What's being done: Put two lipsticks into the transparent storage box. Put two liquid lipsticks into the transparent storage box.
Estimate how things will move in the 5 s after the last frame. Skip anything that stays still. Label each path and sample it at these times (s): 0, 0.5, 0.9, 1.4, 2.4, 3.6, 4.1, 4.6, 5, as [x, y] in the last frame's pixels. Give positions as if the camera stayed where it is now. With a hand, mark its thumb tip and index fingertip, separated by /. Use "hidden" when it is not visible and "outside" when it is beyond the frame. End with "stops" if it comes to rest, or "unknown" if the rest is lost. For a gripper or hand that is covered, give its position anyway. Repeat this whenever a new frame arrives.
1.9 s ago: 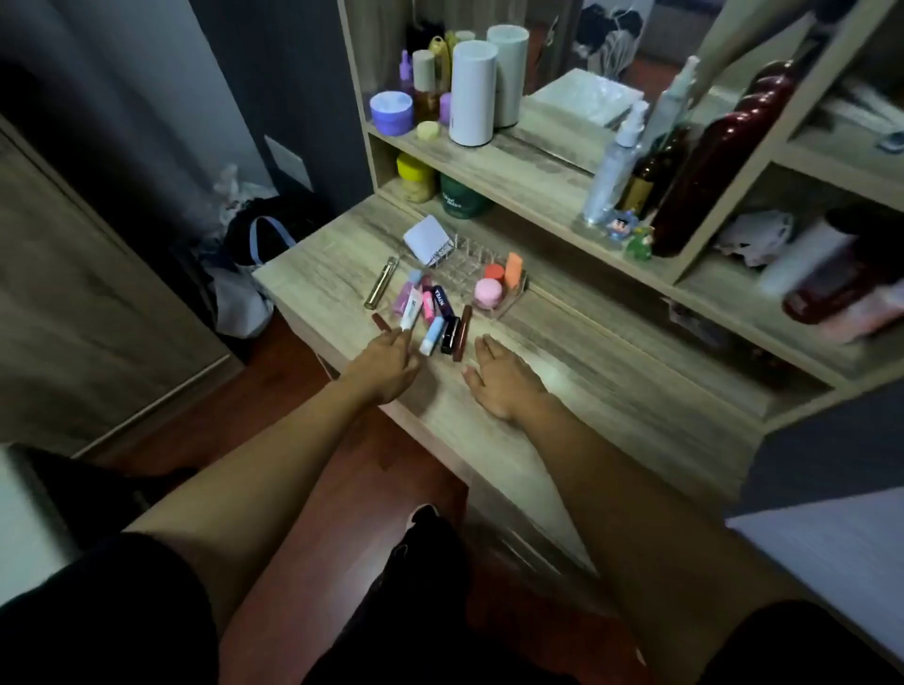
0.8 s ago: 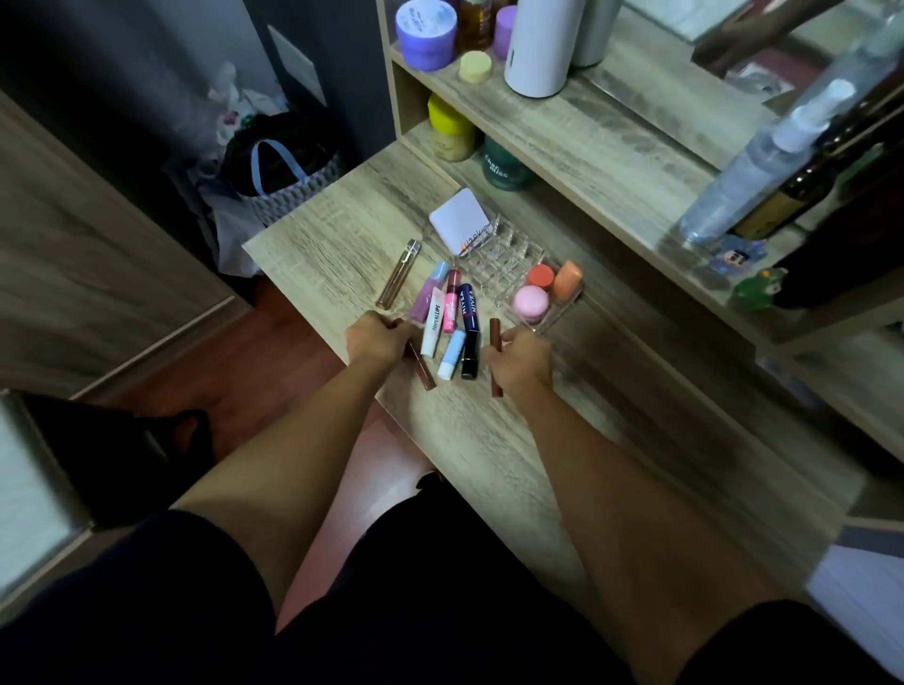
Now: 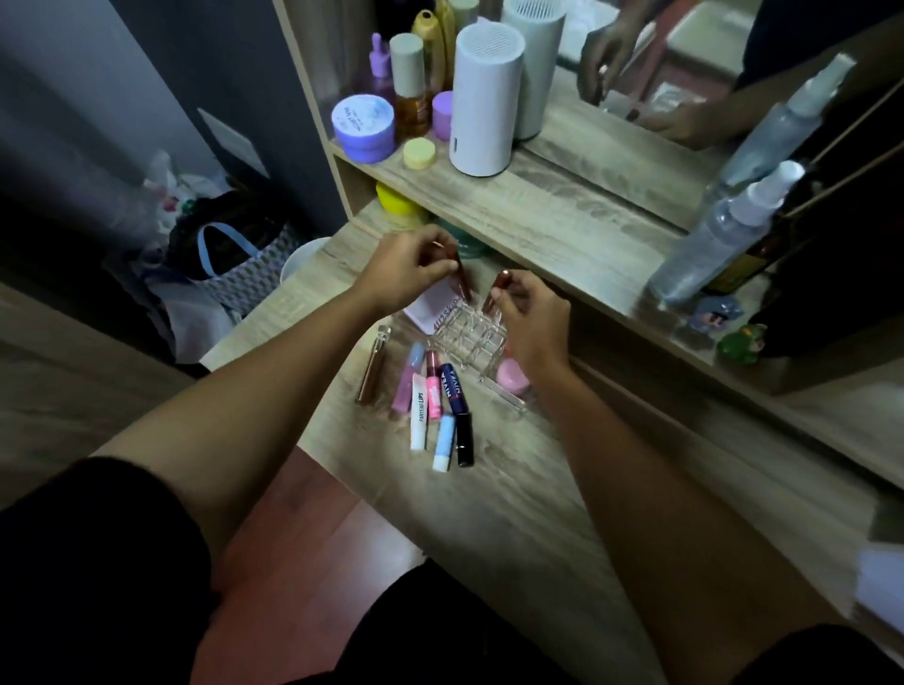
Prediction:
brown liquid lipstick with silver cap: [373, 364] [373, 364] [373, 364] [373, 364] [355, 360] [389, 286] [491, 288] [454, 295] [453, 305]
pink liquid lipstick with blue cap: [408, 379] [408, 379] [408, 379] [408, 379] [395, 373] [455, 303] [533, 307] [509, 310] [504, 318]
left hand: [452, 268]/[452, 253] [458, 288]/[467, 273] [459, 292]/[468, 271] [423, 301]/[429, 276] [358, 368]/[348, 360] [398, 274]/[393, 266] [491, 291]/[489, 271] [455, 291]/[457, 269] [449, 307]/[453, 283]
right hand: [497, 296]/[500, 278] [482, 307]/[489, 290] [483, 309]/[490, 291] [495, 329]/[506, 316] [396, 357]/[399, 336] [471, 304]/[468, 275] [549, 309]/[551, 276] [521, 314]/[516, 285] [516, 324]/[508, 302]

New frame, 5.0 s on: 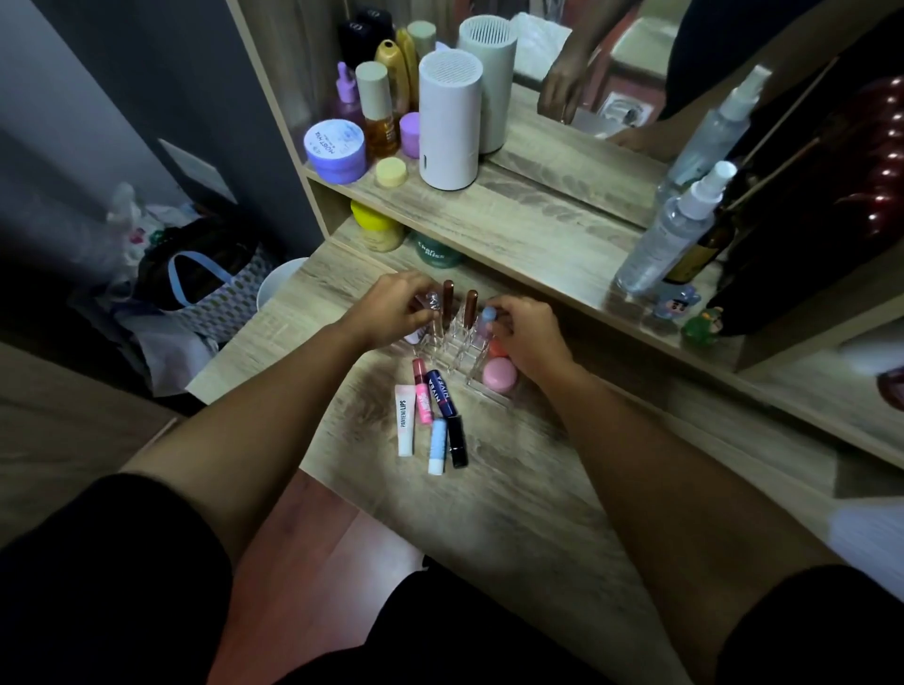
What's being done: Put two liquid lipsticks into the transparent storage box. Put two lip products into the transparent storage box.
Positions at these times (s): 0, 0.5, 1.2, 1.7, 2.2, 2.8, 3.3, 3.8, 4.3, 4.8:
light blue lip balm: [436, 446] [436, 446] [436, 446] [435, 442] [425, 433] [431, 339] [445, 322] [457, 330] [458, 334] hidden
navy Nivea lip balm: [441, 394] [441, 394] [441, 394] [435, 386] [446, 370] [491, 356] [491, 337] [483, 339] stops
left hand: [432, 315]/[434, 292] [437, 319]/[436, 298] [425, 381]/[414, 381] [440, 463]/[418, 458] [427, 451]/[412, 459] [439, 342]/[438, 343] [448, 333]/[445, 317] [448, 333]/[452, 314] [448, 326]/[453, 302] [444, 334]/[448, 319]
right hand: [497, 327]/[488, 307] [485, 327]/[484, 305] [473, 373]/[471, 365] [439, 396]/[450, 389] [452, 385]/[451, 367] [495, 355]/[497, 329] [495, 353]/[503, 323] [482, 354]/[486, 335] stops

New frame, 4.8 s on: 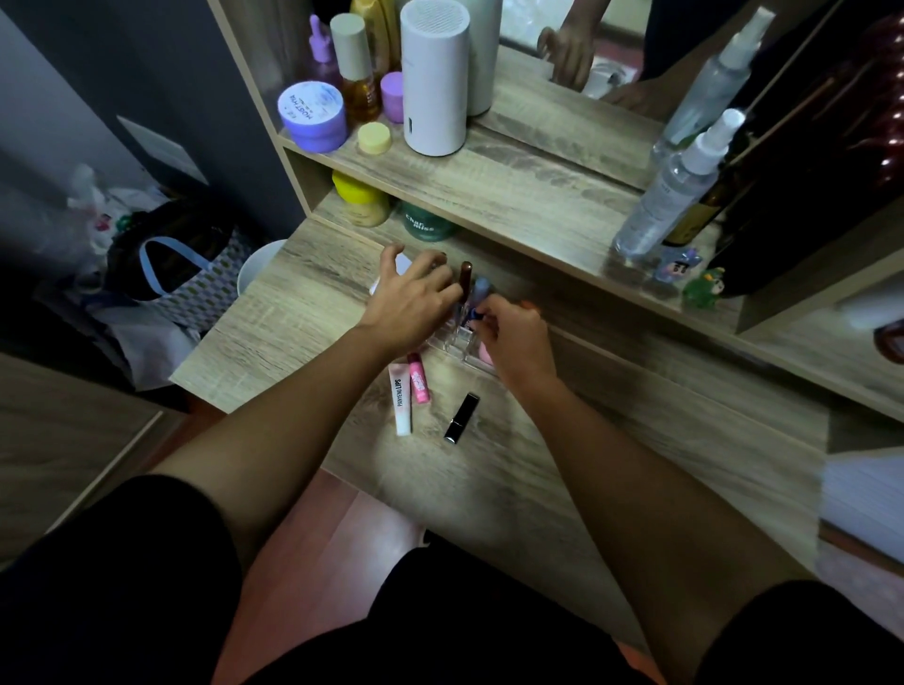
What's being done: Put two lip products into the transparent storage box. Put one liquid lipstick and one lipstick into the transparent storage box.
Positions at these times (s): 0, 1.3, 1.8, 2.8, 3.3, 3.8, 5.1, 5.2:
bright pink lip tint with red cap: [418, 379] [417, 372] [391, 312] [415, 312] stops
black lipstick: [462, 418] [467, 414] [457, 358] [452, 343] [454, 326] [454, 322] [440, 322] [442, 322]
left hand: [439, 309]/[442, 293] [427, 373]/[395, 354] [388, 303]/[397, 301] [415, 319]/[411, 301] [413, 316]/[420, 301] stops
right hand: [474, 323]/[477, 311] [461, 399]/[468, 390] [458, 373]/[457, 368] [441, 347]/[456, 335] [447, 337]/[452, 323] [441, 332]/[455, 314] [439, 336]/[447, 322] [443, 338]/[449, 322]

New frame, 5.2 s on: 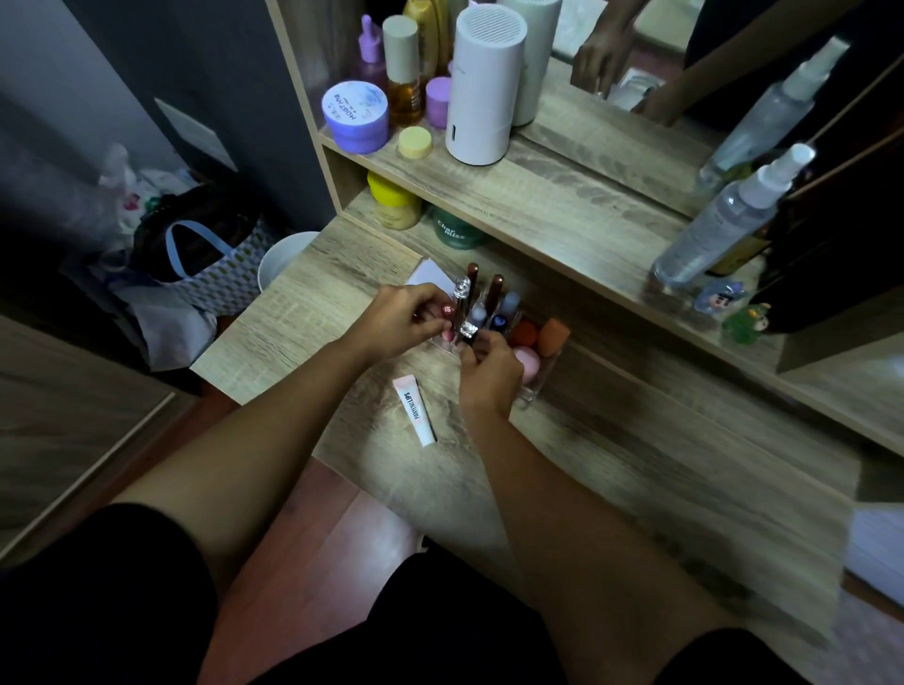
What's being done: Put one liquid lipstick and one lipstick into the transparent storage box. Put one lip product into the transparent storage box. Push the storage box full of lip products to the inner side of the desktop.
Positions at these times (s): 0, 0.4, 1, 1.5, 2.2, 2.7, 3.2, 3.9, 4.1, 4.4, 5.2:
pale pink and white lip tube: [414, 410] [414, 410] [414, 402] [483, 363] [494, 336] [483, 340] stops
transparent cosmetics storage box: [477, 329] [477, 329] [477, 329] [477, 329] [477, 329] [477, 329] [477, 329] [477, 329] [478, 328] [478, 327] [534, 382]
left hand: [443, 326]/[447, 307] [444, 326]/[447, 306] [389, 354]/[391, 331] [438, 396]/[420, 358] [444, 407]/[424, 365] [444, 406]/[423, 364] [445, 407]/[425, 365] [389, 324]/[370, 300] [398, 324]/[392, 292] [400, 331]/[409, 290] [457, 377]/[465, 343]
right hand: [467, 350]/[474, 334] [471, 351]/[476, 332] [411, 406]/[425, 393] [479, 363]/[487, 369] [493, 340]/[501, 327] [481, 348]/[486, 339] [483, 350]/[496, 335] [493, 378]/[568, 361] [491, 374]/[563, 354] [496, 376]/[556, 352] [558, 436]/[626, 398]

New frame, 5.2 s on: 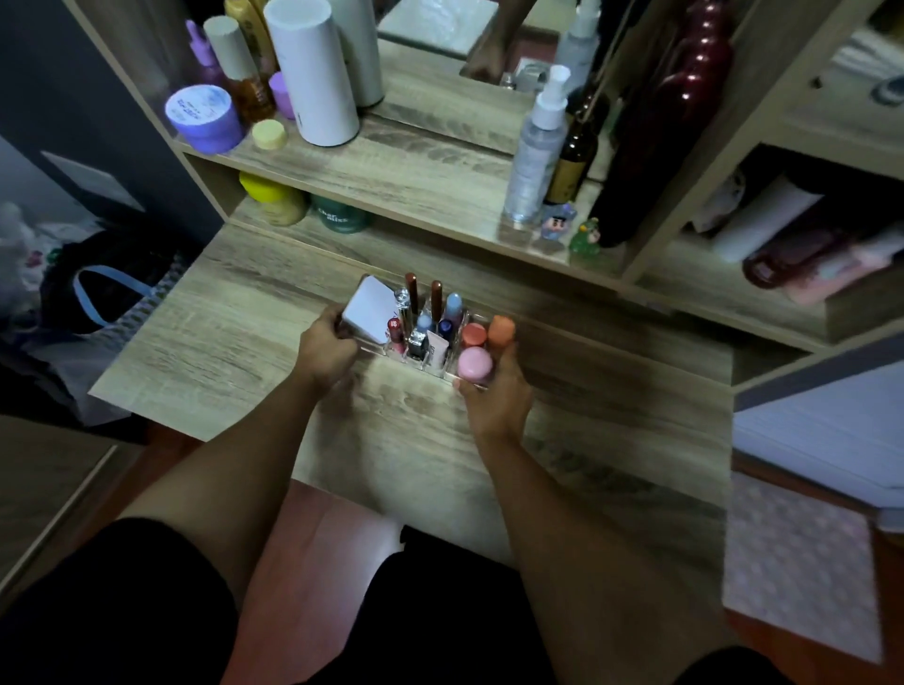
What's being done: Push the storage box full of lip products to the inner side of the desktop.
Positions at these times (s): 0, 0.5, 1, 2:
transparent cosmetics storage box: [425, 336] [523, 381] [593, 384] [607, 375]
left hand: [355, 348]/[360, 316] [444, 389]/[447, 349] [509, 390]/[516, 352] [530, 387]/[516, 333]
right hand: [459, 383]/[514, 335] [553, 425]/[602, 379] [628, 422]/[670, 384] [635, 434]/[690, 385]

